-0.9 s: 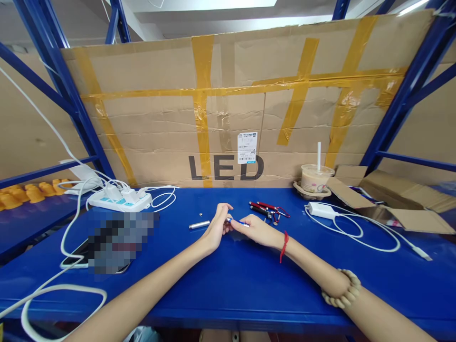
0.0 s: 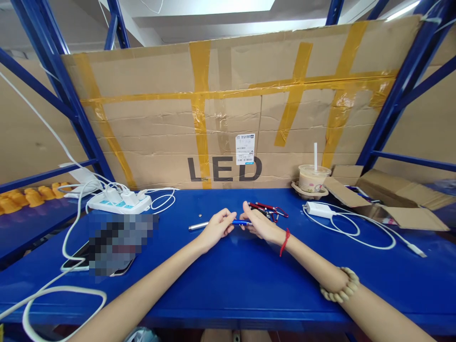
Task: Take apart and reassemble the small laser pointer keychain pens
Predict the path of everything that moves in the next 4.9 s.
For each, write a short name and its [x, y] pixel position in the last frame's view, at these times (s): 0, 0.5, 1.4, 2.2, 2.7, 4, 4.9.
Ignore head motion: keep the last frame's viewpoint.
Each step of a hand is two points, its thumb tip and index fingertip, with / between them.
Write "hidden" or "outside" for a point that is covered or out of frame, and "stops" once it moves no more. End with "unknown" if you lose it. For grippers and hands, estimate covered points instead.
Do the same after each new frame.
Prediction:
blue laser pointer body: [240, 222] [249, 228] [249, 238] [229, 215] [224, 214] [230, 217] [231, 221]
end cap with blue keychain clip: hidden hidden [249, 245] [233, 221] [231, 221] hidden hidden
left hand: [238, 212]/[232, 222] [249, 226]/[252, 228] [249, 236]/[250, 230] [228, 212]/[232, 210] [228, 211]/[232, 209] [232, 208]/[228, 219] [235, 208]/[232, 220]
right hand: [242, 201]/[244, 230] [251, 195]/[239, 199] [237, 204]/[230, 210] [227, 219]/[230, 218] [225, 220]/[229, 223] [234, 216]/[238, 216] [233, 220]/[238, 220]

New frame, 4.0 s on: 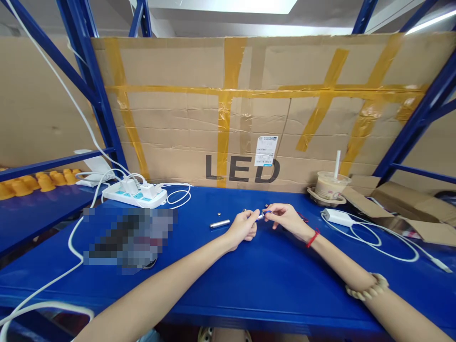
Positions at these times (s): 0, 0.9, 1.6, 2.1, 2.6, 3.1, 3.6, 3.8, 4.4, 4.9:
left hand: [264, 208]/[257, 220] [265, 209]/[259, 221] [264, 214]/[261, 219] [267, 220]/[266, 217] [263, 213]/[264, 214] [264, 216]/[268, 219] [269, 222]/[272, 220] [266, 221]/[271, 222] [266, 216]/[268, 221] [269, 224]/[267, 228]
right hand: [264, 217]/[264, 217] [263, 221]/[265, 221] [265, 218]/[267, 219] [265, 217]/[268, 220] [266, 213]/[262, 211] [266, 215]/[263, 217] [267, 220]/[265, 221] [265, 221]/[264, 219] [270, 218]/[266, 217] [270, 224]/[276, 228]

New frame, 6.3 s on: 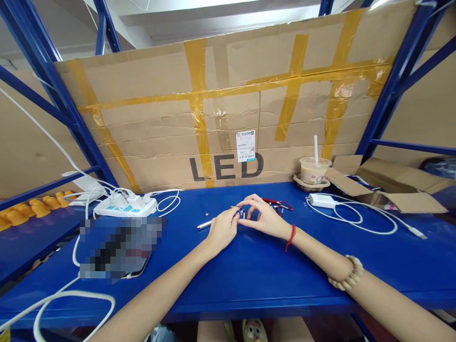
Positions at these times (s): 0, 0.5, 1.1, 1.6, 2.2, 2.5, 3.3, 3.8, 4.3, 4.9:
blue laser pointer body: [237, 214] [237, 212] [242, 217] [241, 217] [239, 215] hidden hidden [249, 213] [249, 212] [245, 211]
left hand: [238, 214]/[244, 212] [239, 212]/[243, 216] [243, 215]/[246, 223] [244, 217]/[248, 222] [241, 214]/[249, 213] [243, 218]/[251, 213] [240, 213]/[237, 206] [226, 201]/[227, 201] [227, 202]/[230, 203] [244, 212]/[244, 210]
right hand: [242, 220]/[238, 207] [246, 210]/[241, 209] [247, 219]/[246, 218] [245, 220]/[247, 222] [242, 214]/[234, 201] [238, 216]/[229, 207] [235, 218]/[237, 233] [239, 213]/[238, 220] [238, 215]/[236, 216] [247, 196]/[238, 208]

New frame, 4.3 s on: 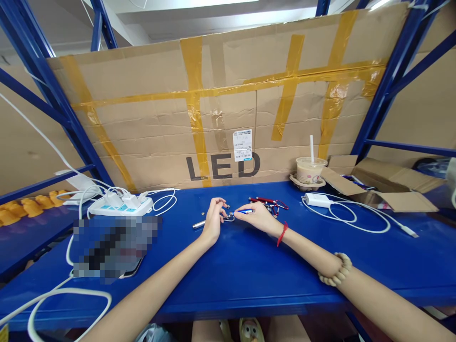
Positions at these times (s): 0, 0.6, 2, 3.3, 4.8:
blue laser pointer body: [244, 211] [240, 211] [226, 201] [225, 198] [239, 207]
left hand: [223, 202]/[225, 202] [239, 211]/[239, 209] [224, 199]/[229, 204] [222, 198]/[228, 203] [236, 208]/[238, 212]
right hand: [233, 214]/[231, 215] [242, 195]/[234, 207] [238, 224]/[237, 217] [243, 221]/[245, 221] [248, 202]/[247, 205]

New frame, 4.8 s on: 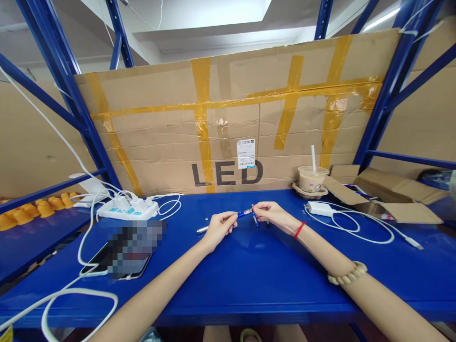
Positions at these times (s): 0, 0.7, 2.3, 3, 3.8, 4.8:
blue laser pointer body: [243, 213] [237, 221] [235, 220] stops
end cap with blue keychain clip: [254, 217] [253, 223] [243, 225] [240, 225] stops
left hand: [240, 214]/[241, 218] [246, 222]/[249, 211] [239, 218]/[241, 216] [236, 220]/[242, 216] stops
right hand: [252, 209]/[250, 211] [248, 215]/[248, 217] [175, 237]/[169, 227] [113, 261]/[106, 245] [124, 254]/[116, 242] [116, 256]/[111, 243]

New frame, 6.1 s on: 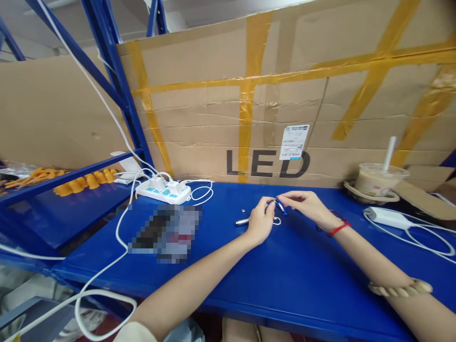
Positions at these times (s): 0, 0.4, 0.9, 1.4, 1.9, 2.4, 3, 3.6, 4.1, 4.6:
blue laser pointer body: [271, 202] [273, 205] [277, 210] [276, 213] [279, 212] [276, 211] [277, 206] [275, 204] [277, 209] [277, 210]
end cap with blue keychain clip: [281, 206] [279, 206] [284, 214] [287, 213] [290, 213] [284, 211] [281, 209] [280, 208] [283, 211] [283, 214]
left hand: [274, 203]/[278, 202] [277, 204]/[283, 204] [282, 210]/[284, 214] [284, 212]/[283, 216] [287, 214]/[287, 212] [281, 212]/[284, 209] [277, 209]/[287, 202] [276, 207]/[281, 202] [279, 211]/[283, 210] [278, 213]/[280, 214]
right hand: [279, 199]/[277, 199] [283, 203]/[277, 199] [286, 211]/[285, 211] [285, 212]/[289, 215] [289, 209]/[293, 212] [287, 209]/[288, 210] [283, 207]/[284, 211] [284, 203]/[281, 201] [285, 207]/[285, 210] [283, 210]/[285, 211]

